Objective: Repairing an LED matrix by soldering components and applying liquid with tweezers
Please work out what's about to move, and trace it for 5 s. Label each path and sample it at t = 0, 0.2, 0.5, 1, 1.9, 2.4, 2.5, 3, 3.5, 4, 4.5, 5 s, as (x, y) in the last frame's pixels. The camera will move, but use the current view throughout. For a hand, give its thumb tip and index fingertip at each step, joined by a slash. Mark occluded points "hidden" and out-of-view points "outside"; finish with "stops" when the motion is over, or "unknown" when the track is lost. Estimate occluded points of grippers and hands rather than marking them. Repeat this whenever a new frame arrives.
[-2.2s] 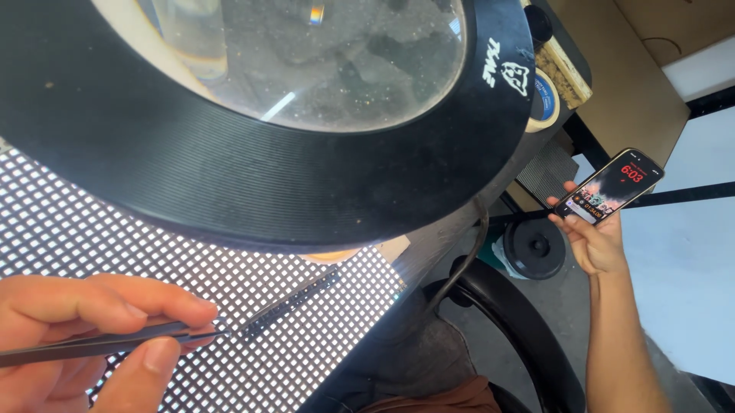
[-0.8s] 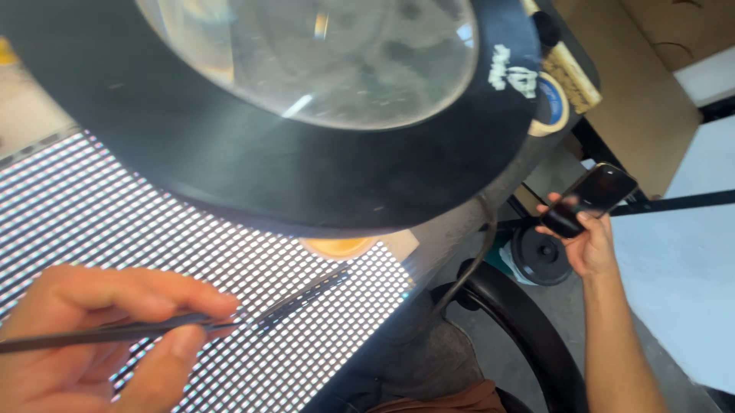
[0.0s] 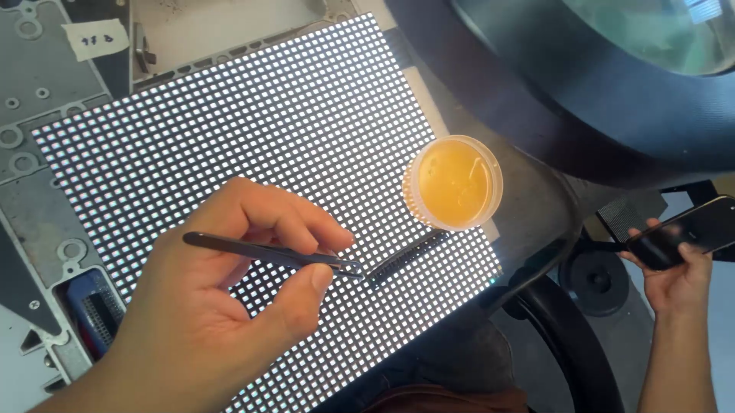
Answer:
black smartphone: (687, 233) (696, 233) (708, 244) (720, 259) (721, 267) (715, 265) (716, 263) (713, 261) (711, 261) (711, 262) (703, 259) (702, 252)
dark metal tweezers: (273, 255) (275, 252) (271, 250) (264, 248) (277, 252) (274, 255) (268, 259) (268, 274) stops
left hand: (323, 271)/(311, 253) (327, 274)/(314, 252) (329, 267)/(315, 246) (318, 266)/(303, 244) (318, 268)/(304, 237) (315, 270)/(300, 241) (311, 271)/(298, 245) (317, 282)/(299, 263) (308, 297)/(295, 265) (315, 283)/(298, 264) stops
right hand: (678, 249)/(669, 232) (686, 249)/(671, 233) (699, 255)/(684, 239) (707, 265)/(698, 254) (730, 264)/(696, 255) (722, 262)/(689, 255) (710, 259)/(691, 254) (694, 258)/(693, 256) (689, 257)/(692, 256) (722, 262)/(691, 256) (718, 265)/(684, 247) (676, 260)/(683, 245)

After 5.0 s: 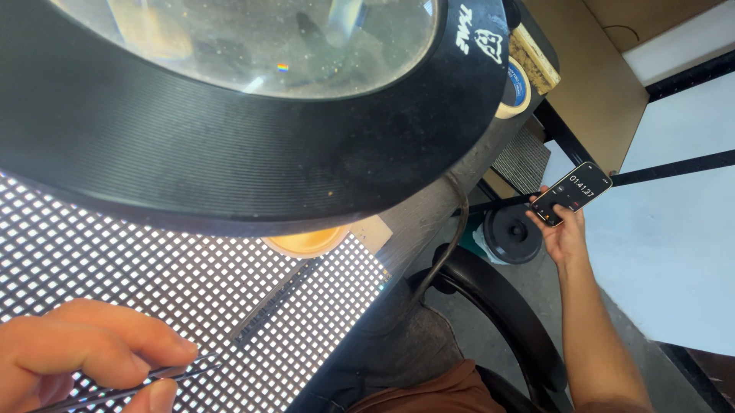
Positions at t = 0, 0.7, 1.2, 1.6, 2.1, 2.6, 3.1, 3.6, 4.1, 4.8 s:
black smartphone: (571, 194) (556, 193) (544, 212) (537, 210) (534, 195) (536, 189) (547, 184) stops
dark metal tweezers: (90, 398) (90, 397) (92, 394) (94, 393) (93, 393) (96, 391) (104, 391) (107, 393) (107, 394) (146, 380)
left hand: (170, 377)/(129, 366) (171, 373)/(129, 363) (172, 374)/(128, 362) (174, 372)/(129, 360) (172, 373)/(128, 360) (170, 385)/(133, 366) outside/(133, 383) (99, 407)/(129, 392) (91, 403)/(129, 397) outside/(130, 386)
right hand: (555, 206)/(557, 191) (568, 197)/(543, 183) (583, 197)/(538, 196) (544, 204)/(533, 203) (552, 203)/(530, 185) (548, 196)/(530, 178) (565, 191)/(538, 173) stops

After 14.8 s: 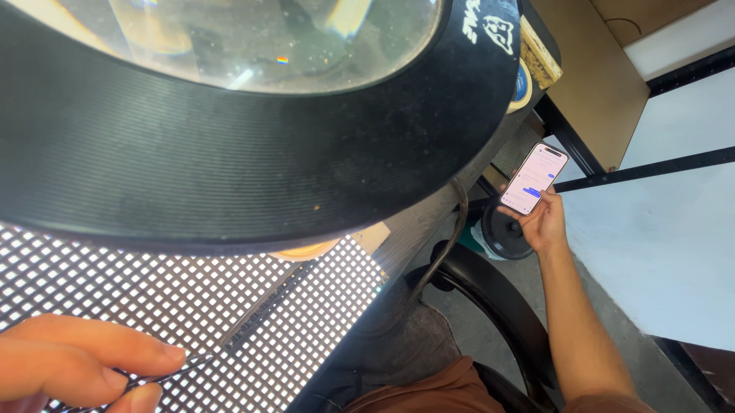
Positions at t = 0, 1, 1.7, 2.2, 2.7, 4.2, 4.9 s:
left hand: (145, 407)/(110, 388) outside/(108, 396) outside/(112, 408) outside outside/(108, 412) outside outside
right hand: (540, 190)/(531, 169) (542, 188)/(532, 166) (542, 187)/(533, 164) (541, 186)/(532, 164) (541, 186)/(531, 164) (514, 194)/(538, 173) (511, 190)/(539, 167)

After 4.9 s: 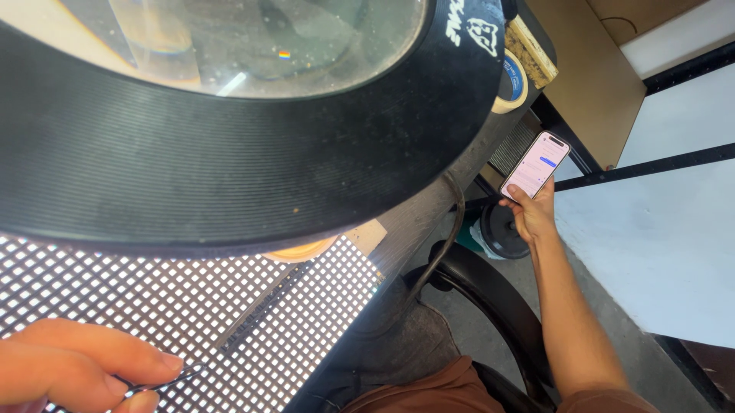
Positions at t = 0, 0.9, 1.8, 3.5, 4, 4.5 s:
left hand: outside outside outside outside/(115, 409) outside/(113, 409) outside/(108, 409)
right hand: (508, 188)/(536, 165) (515, 184)/(532, 162) (514, 183)/(532, 168) (531, 185)/(537, 165) (539, 181)/(538, 164) (545, 179)/(533, 161)

